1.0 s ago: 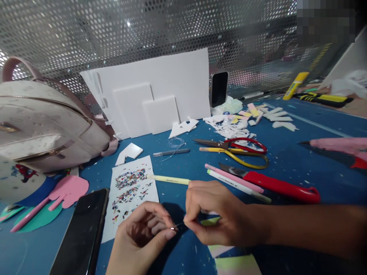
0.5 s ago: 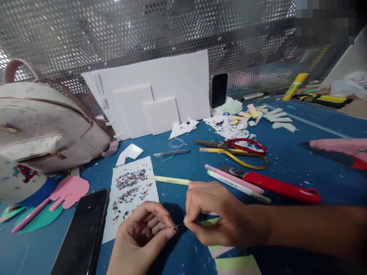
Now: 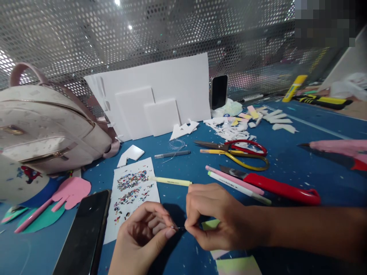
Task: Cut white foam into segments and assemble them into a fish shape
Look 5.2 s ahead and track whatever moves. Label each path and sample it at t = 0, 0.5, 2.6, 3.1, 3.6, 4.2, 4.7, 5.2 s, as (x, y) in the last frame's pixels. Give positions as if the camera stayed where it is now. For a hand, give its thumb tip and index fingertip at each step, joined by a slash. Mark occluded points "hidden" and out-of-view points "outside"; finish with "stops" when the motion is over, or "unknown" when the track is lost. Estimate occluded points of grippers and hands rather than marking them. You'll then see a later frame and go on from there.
clear thin thread: (182, 228) (183, 234) hidden hidden (183, 241) (174, 203) (174, 206) (178, 220)
left hand: (177, 225)/(166, 220) (181, 231)/(173, 228) unknown
right hand: (190, 228)/(197, 232) (189, 232)/(196, 239) (197, 211)/(187, 213) (188, 254)/(176, 244) (191, 248)/(190, 241) (184, 196)/(186, 201) (186, 201)/(190, 206) (192, 217)/(202, 225)

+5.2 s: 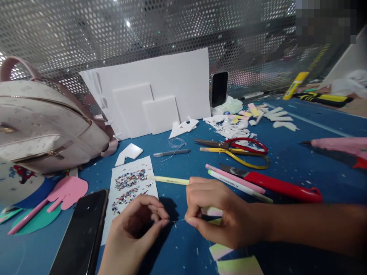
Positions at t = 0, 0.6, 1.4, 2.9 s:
left hand: (163, 216)/(160, 210) (164, 216)/(160, 209) (168, 214)/(157, 207) (172, 224)/(159, 206)
right hand: (192, 218)/(203, 227) (191, 216)/(201, 226) (193, 217)/(203, 225) (196, 225)/(203, 233)

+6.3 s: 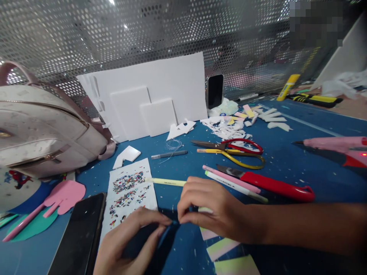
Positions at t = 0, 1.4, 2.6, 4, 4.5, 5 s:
clear thin thread: (176, 222) (179, 223) (179, 231) (182, 222) (185, 210) (183, 222)
left hand: (160, 223)/(167, 214) (168, 226)/(164, 223) (169, 226)/(163, 218) unknown
right hand: (180, 220)/(183, 221) (191, 221)/(195, 224) (191, 228)/(195, 229) (181, 199)/(185, 205) (185, 180)/(186, 182) (190, 241)/(168, 228)

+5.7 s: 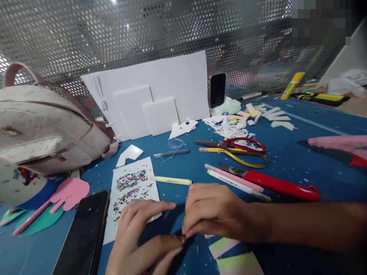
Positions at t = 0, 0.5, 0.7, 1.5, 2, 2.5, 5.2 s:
clear thin thread: (182, 238) (174, 216) (173, 218) (180, 224) (180, 226) (179, 225) hidden
left hand: (169, 232)/(179, 236) (156, 209)/(161, 212) (158, 208)/(161, 213) (167, 221)/(162, 214) (167, 220)/(160, 211) (168, 221)/(162, 212) (172, 242)/(177, 249)
right hand: (188, 235)/(186, 238) (183, 212)/(185, 216) (184, 211)/(185, 215) (196, 221)/(201, 224) (195, 224)/(201, 226) (193, 220)/(198, 222) (194, 198)/(185, 205)

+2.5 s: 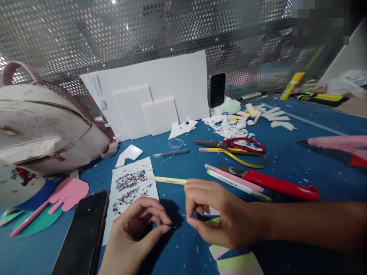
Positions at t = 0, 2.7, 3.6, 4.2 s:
left hand: (168, 222)/(162, 213) (172, 243)/(177, 250) (139, 195)/(141, 191) (141, 185)/(145, 187)
right hand: (193, 220)/(198, 223) (194, 199)/(185, 205) (186, 221)/(186, 223) (184, 223)/(185, 225)

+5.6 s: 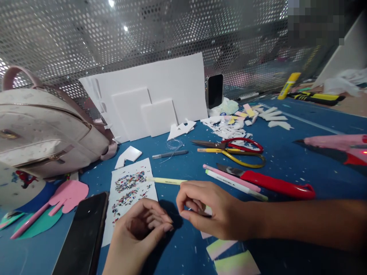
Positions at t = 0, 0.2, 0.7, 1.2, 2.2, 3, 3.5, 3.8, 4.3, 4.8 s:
clear thin thread: (177, 219) (177, 223) (179, 225) (179, 227) (178, 227) (179, 237) (180, 241) (179, 244) (177, 237) (178, 236)
tiny dark bead: (172, 225) (171, 223) (171, 225) (171, 227) (172, 227) (176, 238) hidden hidden hidden hidden
left hand: (170, 222)/(163, 218) (167, 221)/(160, 211) (165, 222)/(158, 210) (167, 222)/(160, 212) (170, 224)/(163, 214) (173, 234)/(167, 227) (179, 239)/(173, 243) (181, 244)/(177, 252) (178, 235)/(173, 244) (175, 230)/(174, 242)
right hand: (185, 214)/(185, 215) (189, 221)/(189, 225) (191, 226)/(192, 228) (190, 225)/(191, 229) (190, 226)/(191, 228) (184, 236)/(186, 236) (181, 240)/(181, 238) (182, 242)/(183, 241) (183, 233)/(184, 235) (182, 240)/(181, 235)

